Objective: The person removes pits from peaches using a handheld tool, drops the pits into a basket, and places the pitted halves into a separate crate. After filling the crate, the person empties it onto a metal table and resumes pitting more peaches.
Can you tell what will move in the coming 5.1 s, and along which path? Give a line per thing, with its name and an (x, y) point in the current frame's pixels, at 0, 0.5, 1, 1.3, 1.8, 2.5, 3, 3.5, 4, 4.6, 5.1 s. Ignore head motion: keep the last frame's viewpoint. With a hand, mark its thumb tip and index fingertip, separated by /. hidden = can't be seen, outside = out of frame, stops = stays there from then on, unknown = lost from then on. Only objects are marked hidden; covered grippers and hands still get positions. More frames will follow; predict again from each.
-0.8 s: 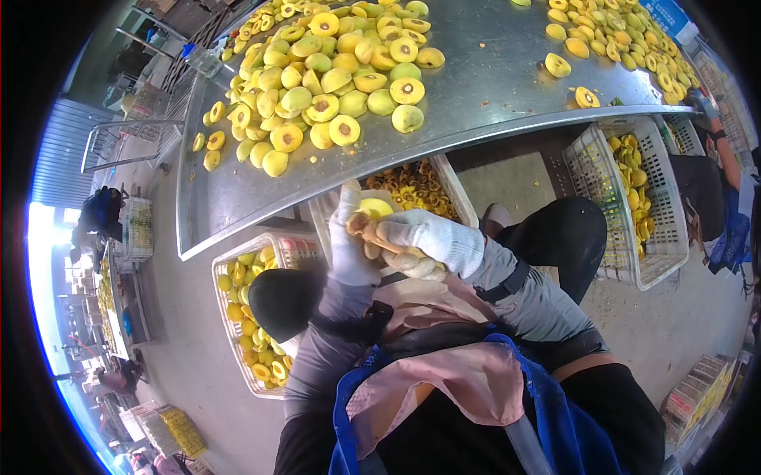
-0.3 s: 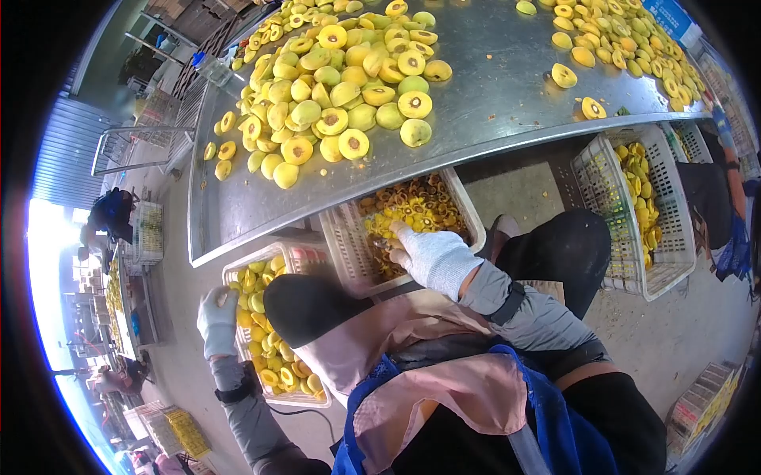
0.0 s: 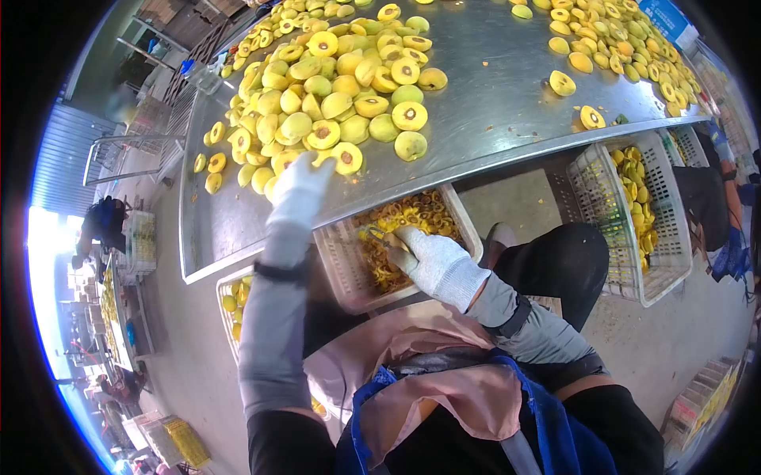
metal pitting tool: (383, 236) (385, 203) (369, 227) (375, 238) (377, 244) (388, 260) (382, 259) (378, 215) (367, 224) (373, 249) (373, 248)
yellow peach half: (346, 158) (362, 196) (356, 220) (363, 225) (371, 228) (321, 266) hidden hidden hidden hidden hidden
yellow peach half: (323, 158) (323, 158) (323, 158) (323, 158) (323, 158) (323, 158) (323, 158) (328, 171) (350, 221) (364, 232) (367, 230)
left hand: (332, 163)/(313, 158) (343, 178)/(356, 172) (337, 206)/(349, 197) (336, 203)/(361, 203) (346, 207)/(370, 214) (293, 242)/(321, 241) (283, 208)/(274, 194) (306, 156)/(327, 154) (320, 211)/(347, 193) (337, 205)/(375, 214) (345, 205)/(366, 212)
right hand: (390, 251)/(400, 239) (392, 220)/(401, 205) (375, 244)/(383, 230) (378, 253)/(387, 242) (378, 257)/(383, 247) (395, 261)/(380, 272) (391, 267)/(397, 257) (393, 234)/(396, 219) (376, 246)/(384, 230) (380, 265)/(385, 247) (384, 266)/(380, 244)

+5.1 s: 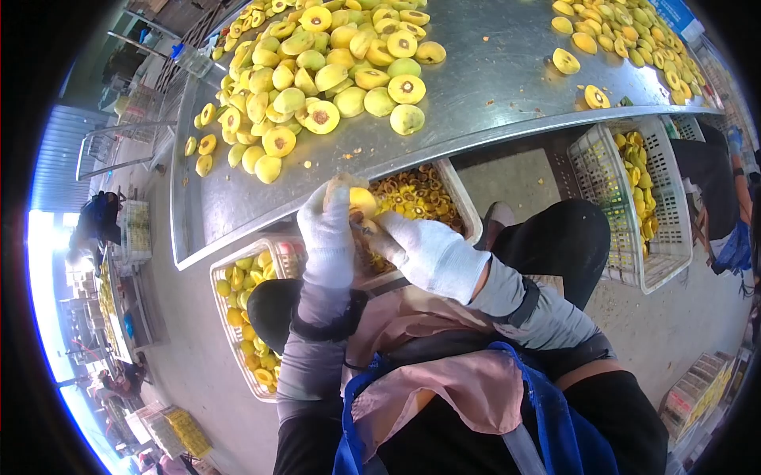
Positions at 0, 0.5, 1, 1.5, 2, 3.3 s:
metal pitting tool: (367, 226) (371, 227) (376, 234) (381, 225) (360, 241) (343, 213)
yellow peach half: (360, 204) (362, 203) (370, 210) (346, 213) (340, 213) hidden
yellow peach half: (268, 169) (268, 169) (268, 169) (268, 169) (268, 169) (317, 203)
left hand: (337, 179)/(360, 186) (340, 180)/(360, 186) (346, 184)/(373, 191) (308, 187)/(348, 187) (300, 194)/(346, 198) (273, 197)/(306, 172)
right hand: (379, 245)/(375, 221) (375, 242)/(370, 227) (378, 236)/(372, 239) (393, 236)/(393, 228) (358, 258)/(365, 232) (357, 237)/(367, 213)

